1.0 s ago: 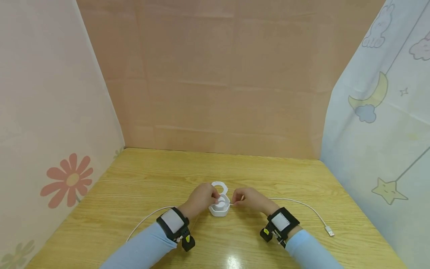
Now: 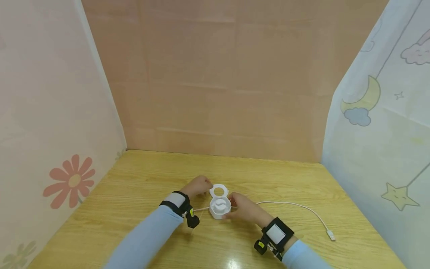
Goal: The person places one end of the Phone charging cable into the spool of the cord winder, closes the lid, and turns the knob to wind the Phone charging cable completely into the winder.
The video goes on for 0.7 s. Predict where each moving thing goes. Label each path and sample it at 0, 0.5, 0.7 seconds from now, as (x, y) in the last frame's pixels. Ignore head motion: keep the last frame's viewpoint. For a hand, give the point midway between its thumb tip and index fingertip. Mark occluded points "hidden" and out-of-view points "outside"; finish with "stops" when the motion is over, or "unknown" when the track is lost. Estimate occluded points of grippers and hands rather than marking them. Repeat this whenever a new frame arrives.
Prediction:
left hand: (214, 190) (216, 188) (220, 181)

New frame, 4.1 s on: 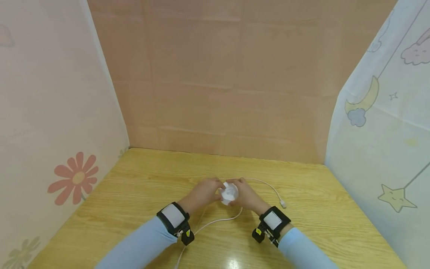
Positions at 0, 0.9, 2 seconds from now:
white phone charging cable: (239, 214) (241, 216) (230, 220)
left hand: (226, 197) (203, 240) (207, 208)

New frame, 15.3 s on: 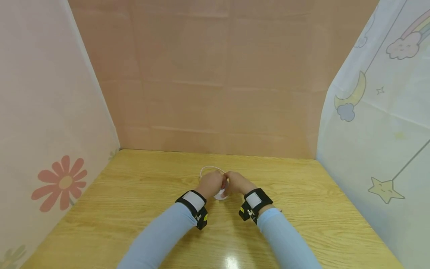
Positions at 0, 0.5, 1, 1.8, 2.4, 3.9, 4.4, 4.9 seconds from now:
white phone charging cable: (209, 166) (208, 167) (208, 166) (208, 166) (206, 166) (202, 172) stops

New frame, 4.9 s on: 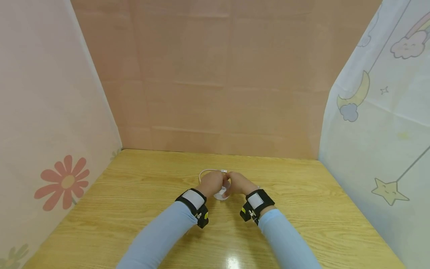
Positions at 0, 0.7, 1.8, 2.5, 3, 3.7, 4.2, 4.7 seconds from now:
white phone charging cable: (204, 170) (205, 171) (205, 171) (205, 169) (199, 174) (197, 175) stops

